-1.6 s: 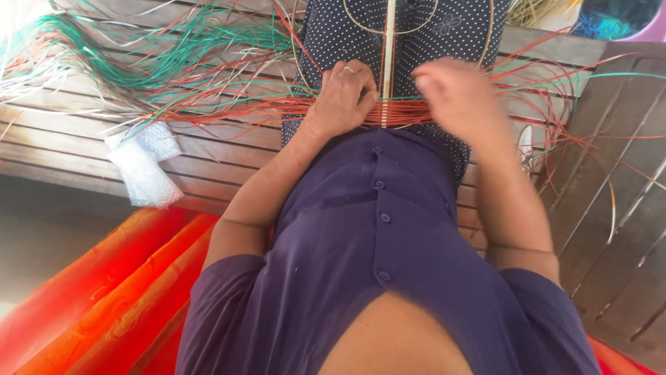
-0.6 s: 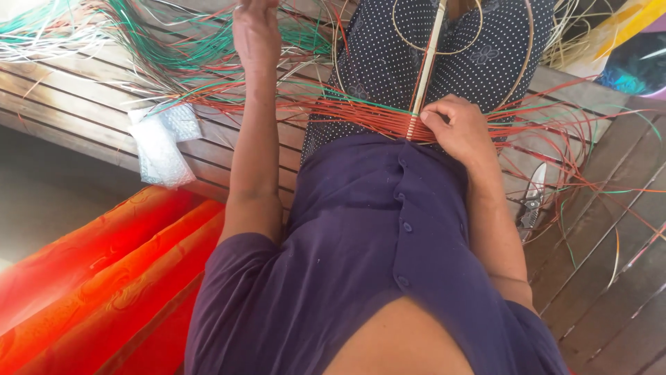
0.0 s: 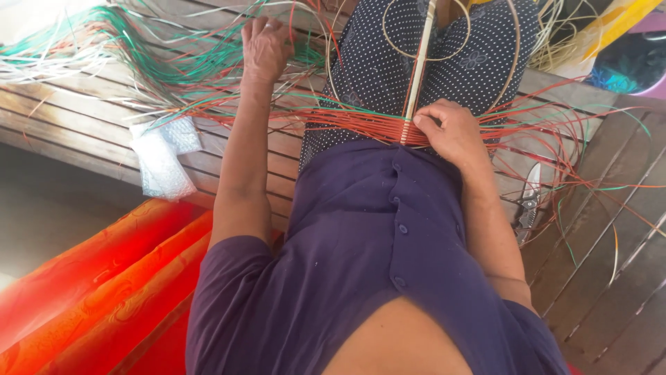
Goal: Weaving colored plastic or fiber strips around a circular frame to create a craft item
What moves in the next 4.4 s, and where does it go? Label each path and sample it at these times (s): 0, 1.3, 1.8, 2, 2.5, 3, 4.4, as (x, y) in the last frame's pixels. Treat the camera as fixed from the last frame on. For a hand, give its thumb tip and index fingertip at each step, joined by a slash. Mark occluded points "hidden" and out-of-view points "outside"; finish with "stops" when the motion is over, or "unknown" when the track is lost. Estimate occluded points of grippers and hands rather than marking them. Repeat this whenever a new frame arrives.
thin green weaving strip: hidden (438, 90) (391, 39) (449, 60) (444, 74) (454, 81) (416, 99)
left hand: (294, 44)/(290, 37) (434, 96)/(434, 94) (260, 6)/(262, 6) outside (427, 66)/(423, 64) (412, 76)/(409, 77) (406, 104)/(411, 84)
right hand: (419, 118)/(416, 122) (448, 85)/(440, 82) unknown

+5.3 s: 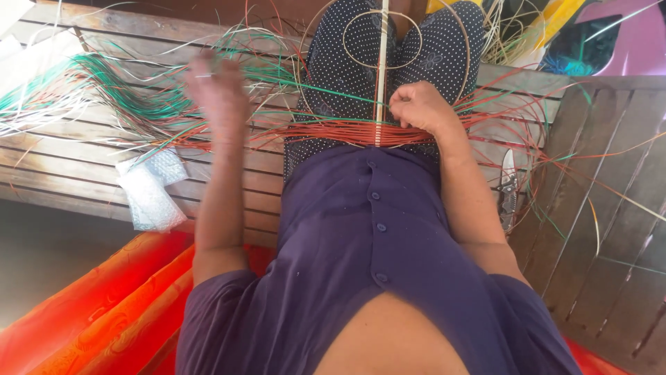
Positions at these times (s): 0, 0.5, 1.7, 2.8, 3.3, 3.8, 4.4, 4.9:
round hoop weaving frame with central spine and red strips: (381, 87) (380, 91) (380, 95) (380, 89) (379, 101) (379, 100) (381, 94) (380, 90)
thin green weaving strip: (338, 95) (347, 116) (379, 122) stops
left hand: (230, 82)/(229, 64) (46, 100)/(11, 101) (372, 116)/(369, 118) (371, 113)/(367, 117) (370, 113)/(367, 117) (371, 113)/(368, 116) (359, 97)/(360, 99) (261, 66)/(273, 63)

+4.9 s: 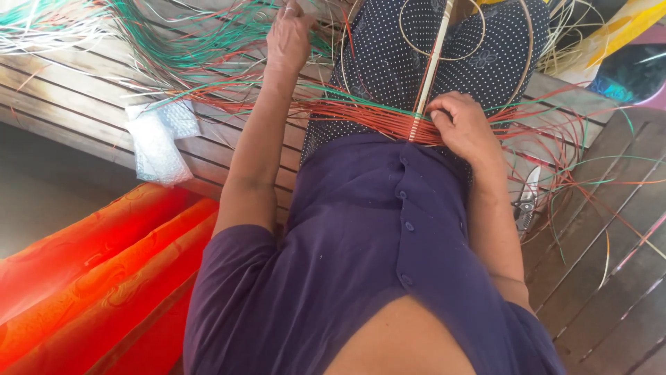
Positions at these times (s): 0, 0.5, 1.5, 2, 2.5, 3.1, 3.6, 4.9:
thin green weaving strip: hidden hidden (270, 3) (426, 87) outside (437, 47) (439, 84) (425, 99)
left hand: (299, 31)/(313, 29) (309, 41)/(308, 32) (261, 3)/(262, 4) (414, 85)/(413, 83) (317, 1)/outside (338, 23)/(335, 22) (432, 74)/(427, 83) (419, 99)/(413, 96)
right hand: (436, 115)/(427, 113) (437, 114)/(428, 111) (440, 106)/(435, 100) (457, 83)/(444, 84) outside (637, 106)/(631, 108) (451, 86)/(451, 72) (439, 106)/(428, 109)

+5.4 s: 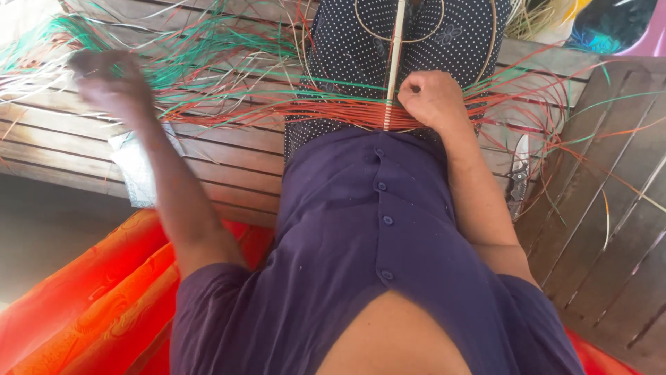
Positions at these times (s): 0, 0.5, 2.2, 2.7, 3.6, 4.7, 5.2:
thin green weaving strip: (354, 84) (354, 95) (393, 106) (384, 104) (387, 103) hidden hidden
thin green weaving strip: hidden hidden hidden hidden hidden (404, 82) (394, 53)
left hand: (117, 54)/(90, 63) (61, 13)/(19, 25) (384, 90)/(375, 92) (375, 92)/(367, 95) (235, 45)/(232, 43) (385, 81)/(386, 85) (172, 12)/(174, 18)
right hand: (408, 93)/(401, 100) (401, 100)/(396, 101) (593, 114)/(595, 91) (396, 101)/(398, 106) (400, 103)/(398, 104) (444, 75)/(430, 81) unknown

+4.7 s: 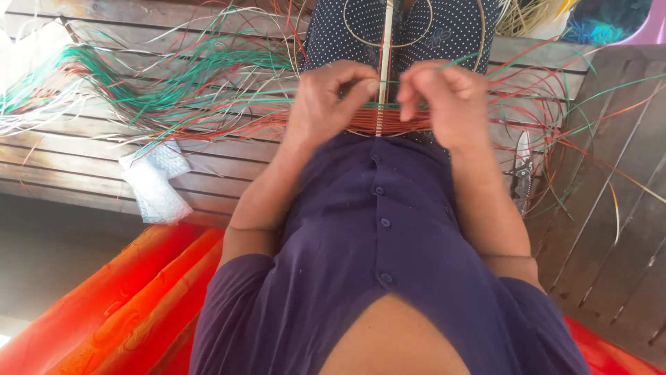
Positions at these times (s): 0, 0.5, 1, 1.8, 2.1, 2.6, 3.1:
thin green weaving strip: (387, 81) (383, 55) (401, 41) (398, 75) (391, 79) (388, 86) (381, 89)
left hand: (368, 81)/(369, 86) (166, 32)/(168, 36) (316, 34)/(320, 44) (376, 84)/(371, 60) (375, 89)/(376, 65) (374, 95)/(376, 75) (375, 95)/(376, 76)

